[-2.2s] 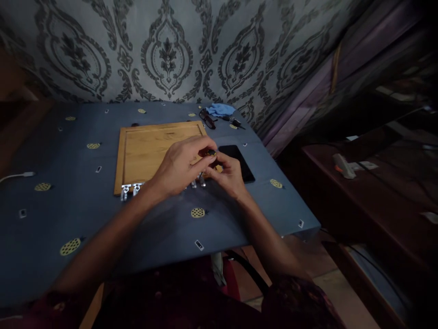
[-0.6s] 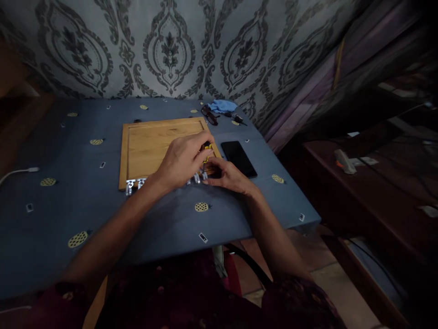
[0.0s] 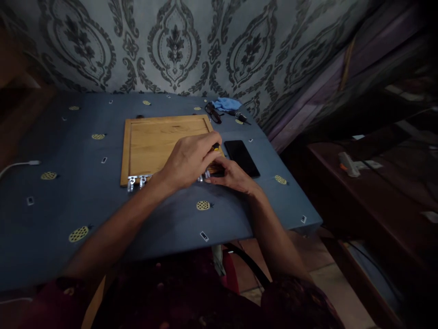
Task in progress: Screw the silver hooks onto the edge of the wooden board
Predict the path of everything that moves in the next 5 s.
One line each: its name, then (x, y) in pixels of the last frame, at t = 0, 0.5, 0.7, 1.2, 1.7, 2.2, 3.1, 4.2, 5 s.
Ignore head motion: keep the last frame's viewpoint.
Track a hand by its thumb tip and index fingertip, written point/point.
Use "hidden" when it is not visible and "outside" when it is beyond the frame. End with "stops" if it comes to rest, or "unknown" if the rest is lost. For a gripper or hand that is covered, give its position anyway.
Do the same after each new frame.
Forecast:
yellow and black screwdriver: (216, 151) (213, 151) (213, 148) (216, 144) (221, 147) (216, 150) (220, 145) (209, 124) (255, 170)
left hand: (214, 149)/(218, 150) (220, 150)/(212, 148) (216, 147)/(213, 145) (215, 142)/(218, 145) (224, 148)/(222, 149) (217, 151)/(229, 153) (219, 147)/(226, 147) (234, 89)/(224, 128) (227, 202)/(234, 200)
right hand: (203, 181)/(203, 165) (203, 181)/(203, 165) (203, 181)/(203, 166) (203, 181)/(204, 167) (203, 181)/(204, 168) (203, 181)/(202, 167) (203, 181)/(205, 169) (206, 180)/(203, 164) (233, 175)/(235, 158)

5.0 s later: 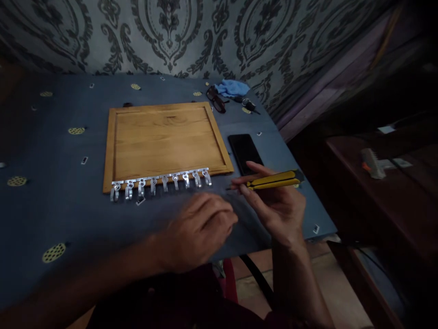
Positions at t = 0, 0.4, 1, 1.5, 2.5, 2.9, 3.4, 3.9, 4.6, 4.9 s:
yellow and black screwdriver: (268, 182) (261, 159) (242, 155) (238, 158) (240, 154) (222, 150) (233, 147) (229, 150) (227, 153) (227, 156)
left hand: (229, 224)/(239, 223) (219, 233)/(215, 237) (203, 186)/(207, 167) (201, 186)/(205, 166) (187, 182)/(187, 166) (132, 155)/(135, 158) (198, 191)/(200, 169) (193, 189)/(198, 167) stops
right hand: (239, 186)/(242, 164) (247, 160)/(238, 148) (230, 157)/(226, 146) (225, 161)/(222, 149) (223, 151)/(225, 150) (218, 143)/(210, 145) (226, 144)/(224, 141) (224, 147)/(221, 146) (220, 152)/(219, 150) (219, 157)/(219, 155)

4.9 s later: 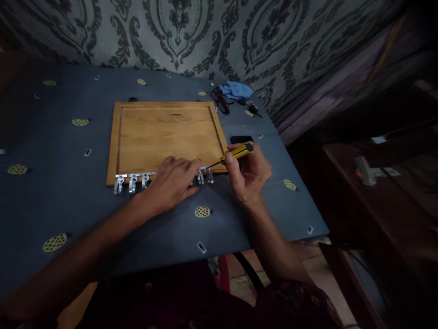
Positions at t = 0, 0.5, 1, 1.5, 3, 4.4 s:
yellow and black screwdriver: (233, 154) (231, 152) (232, 152) (231, 151) (221, 153) (224, 154)
left hand: (195, 184)/(199, 168) (193, 184)/(200, 167) (193, 184)/(199, 168) (193, 183)/(199, 168) (194, 187)/(199, 162) (184, 187)/(189, 160)
right hand: (225, 155)/(224, 153) (222, 150)/(227, 145) (228, 150)/(227, 146) (226, 150)/(225, 144) (215, 151)/(218, 149) (214, 152)/(220, 152)

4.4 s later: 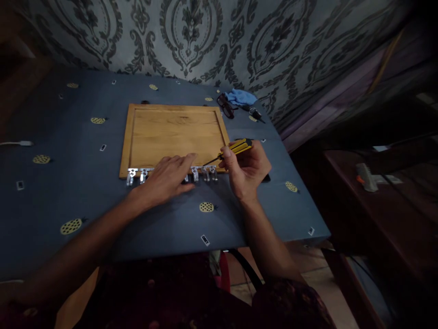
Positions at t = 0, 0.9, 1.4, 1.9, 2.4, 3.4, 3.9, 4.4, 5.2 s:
yellow and black screwdriver: (230, 151) (217, 154) (211, 150) (211, 150) (215, 151) (211, 150) (215, 151) (209, 147) (200, 151)
right hand: (222, 148)/(227, 150) (206, 152)/(213, 150) (199, 151)/(203, 149) (198, 150)/(209, 156) (204, 150)/(209, 151) (199, 155)/(202, 147) (205, 150)/(209, 144) (198, 146)/(202, 140) (188, 152)/(193, 146)

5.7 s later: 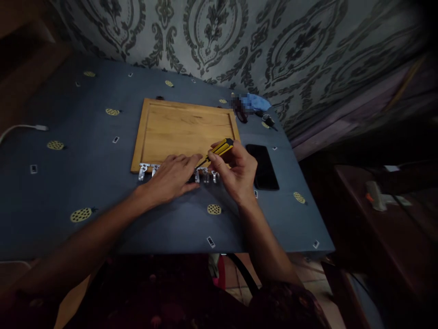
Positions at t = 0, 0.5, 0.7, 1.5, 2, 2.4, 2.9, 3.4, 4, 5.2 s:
yellow and black screwdriver: (216, 152) (216, 150) (228, 148) (212, 153) (209, 153) (204, 152) (210, 152) (206, 153) (207, 151) (194, 152)
left hand: (197, 182)/(201, 160) (197, 182)/(201, 160) (197, 183)/(202, 158) (188, 183)/(195, 156) (188, 182)/(195, 158) (189, 182)/(194, 159) (187, 182)/(195, 156) (188, 184)/(194, 157) (187, 183)/(195, 153) (174, 182)/(181, 156)
right hand: (203, 153)/(210, 151) (203, 155)/(208, 150) (218, 146)/(221, 141) (202, 153)/(205, 147) (198, 153)/(202, 148) (193, 153)/(196, 147) (200, 152)/(206, 154) (195, 153)/(200, 151) (196, 152)/(201, 154) (185, 154)/(187, 150)

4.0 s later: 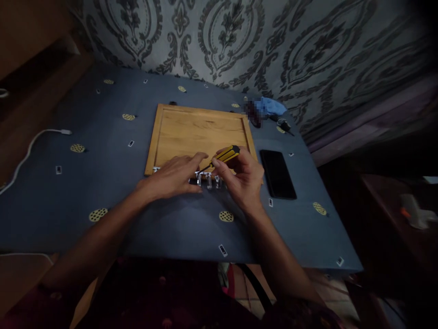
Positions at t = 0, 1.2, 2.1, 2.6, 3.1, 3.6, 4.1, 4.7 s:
yellow and black screwdriver: (222, 158) (209, 158) (204, 156) (204, 156) (209, 157) (208, 157) (204, 157) (211, 154)
left hand: (199, 188)/(208, 159) (186, 187)/(194, 161) stops
right hand: (210, 159)/(215, 160) (199, 160)/(202, 156) (188, 158)/(202, 160) (190, 157)/(204, 162) (198, 157)/(207, 162) (197, 157)/(208, 163) (191, 159)/(198, 156) (201, 154)/(203, 148)

